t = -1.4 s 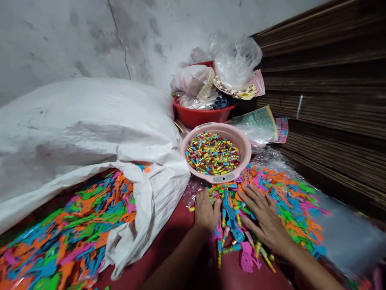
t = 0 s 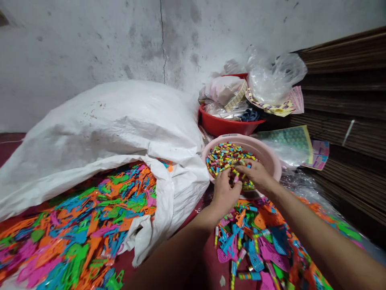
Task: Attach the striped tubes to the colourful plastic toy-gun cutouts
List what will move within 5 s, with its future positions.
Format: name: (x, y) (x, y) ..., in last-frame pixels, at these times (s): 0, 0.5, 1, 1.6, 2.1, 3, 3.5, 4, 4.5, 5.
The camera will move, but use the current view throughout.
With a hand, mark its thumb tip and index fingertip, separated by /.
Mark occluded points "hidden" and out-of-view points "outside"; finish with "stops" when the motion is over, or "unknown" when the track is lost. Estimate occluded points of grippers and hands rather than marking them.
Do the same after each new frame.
bunch of striped tubes: (235, 176) (218, 202) (182, 230) (155, 258) (149, 281) outside outside outside (177, 274) (178, 275)
left hand: (239, 183)/(234, 170) (218, 206)/(214, 201) (188, 218)/(190, 217) (165, 252)/(168, 233) (157, 277)/(163, 254) outside/(162, 253) outside (162, 277)/(166, 273) (189, 271)/(191, 261) (190, 269)/(190, 263)
right hand: (235, 167)/(235, 166) (216, 183)/(216, 185) (183, 240)/(188, 213) (189, 275)/(179, 259) (195, 265)/(194, 264) outside (146, 279)/(148, 278) (187, 260)/(178, 252) (233, 179)/(227, 168) (227, 165)/(228, 165)

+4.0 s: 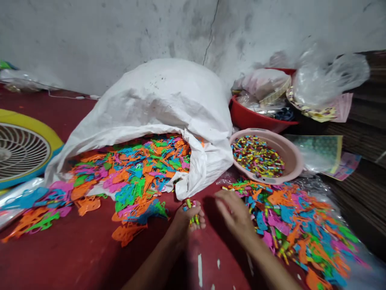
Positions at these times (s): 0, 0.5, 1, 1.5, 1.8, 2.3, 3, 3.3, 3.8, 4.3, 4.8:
bunch of striped tubes: (192, 213) (205, 212) (205, 214) (192, 219) (183, 231) (181, 237) (169, 247) (173, 239) (163, 240) (168, 268) (131, 275)
few striped tubes: hidden (253, 161) (257, 162) (207, 219) hidden hidden hidden hidden hidden hidden hidden
left hand: (202, 206)/(201, 207) (216, 211)/(214, 209) (216, 211)/(212, 211) (202, 206)/(205, 207) (190, 219)/(192, 217) (190, 236)/(190, 228) (173, 223)/(182, 229) (171, 217)/(184, 225) (174, 222)/(175, 226) (182, 270)/(185, 259) (157, 277)/(160, 262)
right hand: (219, 202)/(212, 196) (254, 167)/(250, 157) (253, 153)/(253, 153) (202, 216)/(197, 207) (193, 216)/(190, 203) (191, 223)/(185, 211) (172, 239)/(174, 230) (178, 217)/(179, 212) (174, 255)/(167, 241) (168, 283)/(158, 246) outside/(130, 269)

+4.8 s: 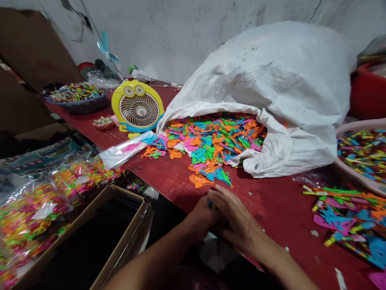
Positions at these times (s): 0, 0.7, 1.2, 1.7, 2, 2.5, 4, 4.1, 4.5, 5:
bunch of striped tubes: (212, 204) (202, 190) (235, 188) (253, 192) (264, 199) (264, 203) (218, 180) (219, 182) (217, 182) (252, 199)
blue and orange toy-gun cutouts: hidden (220, 184) (250, 191) (273, 198) (282, 204) (301, 214) hidden hidden hidden hidden
blue and green toy-gun cutouts: (220, 175) (226, 207) (229, 204) (234, 202) (236, 200) (236, 200) (236, 200) (236, 200) (240, 200) (280, 207)
left hand: (235, 214)/(234, 208) (215, 191)/(209, 192) (255, 192)/(245, 189) (274, 199)/(263, 194) (283, 209)/(273, 203) (281, 211)/(272, 207) (235, 182)/(228, 178) (234, 183)/(227, 184) (232, 183)/(224, 186) (271, 206)/(262, 206)
right hand: (220, 226)/(214, 197) (222, 189)/(221, 181) (255, 196)/(249, 192) (277, 213)/(273, 202) (287, 215)/(278, 209) (297, 222)/(291, 223) unknown

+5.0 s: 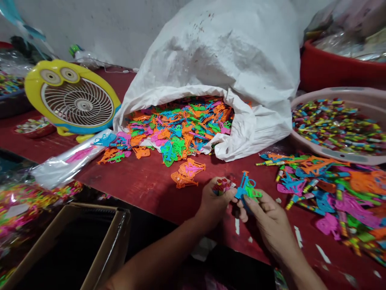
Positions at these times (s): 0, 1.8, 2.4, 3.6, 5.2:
bunch of striped tubes: (223, 187) (197, 186) (194, 186) (223, 189) (197, 183)
orange and pink toy-gun cutouts: (192, 168) (192, 168) (217, 175) (258, 189) hidden
left hand: (240, 190)/(232, 192) (211, 185)/(208, 184) (207, 181)/(204, 183) (240, 193)/(238, 190) (213, 181)/(209, 182)
right hand: (246, 198)/(242, 200) (268, 167)/(266, 158) (224, 180)/(222, 175) (251, 193)/(247, 195) (246, 176)/(236, 165)

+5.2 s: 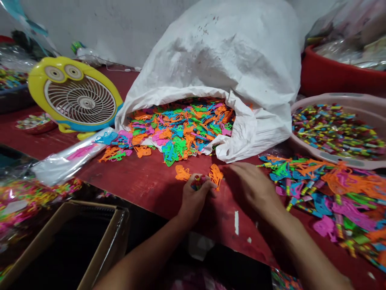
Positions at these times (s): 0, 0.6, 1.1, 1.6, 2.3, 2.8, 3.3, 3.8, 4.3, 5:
bunch of striped tubes: (198, 183) (212, 187) (224, 187) (226, 192) (226, 195) (231, 199) (186, 192) (173, 190) (205, 185) (216, 185)
orange toy-gun cutout: (215, 175) (241, 189) (248, 198) (256, 200) (250, 202) (250, 198) hidden hidden hidden hidden
orange toy-gun cutout: (182, 172) (182, 172) (182, 172) (182, 172) (182, 172) (182, 172) (182, 172) (201, 184) (227, 185) (228, 214)
left hand: (214, 181)/(210, 182) (227, 186)/(221, 186) (240, 195)/(233, 191) (242, 196)/(235, 193) (238, 200)/(232, 198) (237, 200)/(236, 199) (200, 191)/(197, 188) (187, 187)/(186, 183) (219, 183)/(215, 179) (229, 185)/(223, 187)
right hand: (247, 177)/(237, 166) (240, 183)/(241, 180) (258, 198)/(244, 182) (258, 192)/(257, 195) (251, 196)/(252, 201) (251, 189)/(251, 196) unknown

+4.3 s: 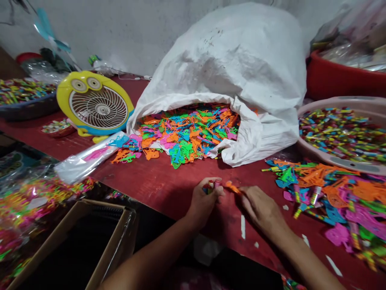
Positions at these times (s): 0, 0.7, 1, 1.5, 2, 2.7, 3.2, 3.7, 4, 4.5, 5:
bunch of striped tubes: (210, 187) (221, 188) (221, 189) (230, 193) (231, 199) (231, 199) (234, 201) (204, 175) (205, 177) (196, 177) (204, 179)
orange toy-gun cutout: (232, 188) (234, 218) (242, 217) (256, 194) (256, 195) (257, 198) (255, 196) hidden hidden hidden hidden
orange toy-gun cutout: hidden hidden hidden hidden hidden hidden hidden hidden hidden (216, 157) (234, 178)
pink and blue toy-gun cutouts: hidden hidden hidden hidden hidden hidden hidden hidden hidden (200, 158) (206, 165)
left hand: (224, 186)/(220, 182) (234, 188)/(229, 189) (233, 186)/(230, 187) (241, 195)/(239, 192) (242, 200)/(242, 197) (240, 198)/(240, 195) (241, 201)/(243, 196) (216, 174)/(213, 170) (216, 174)/(215, 172) (206, 171)/(207, 171) (214, 176)/(213, 184)
right hand: (241, 197)/(236, 192) (233, 218)/(239, 209) (242, 217)/(249, 220) (254, 198)/(258, 196) (253, 200)/(255, 204) (254, 202)/(253, 206) (257, 199)/(257, 203) unknown

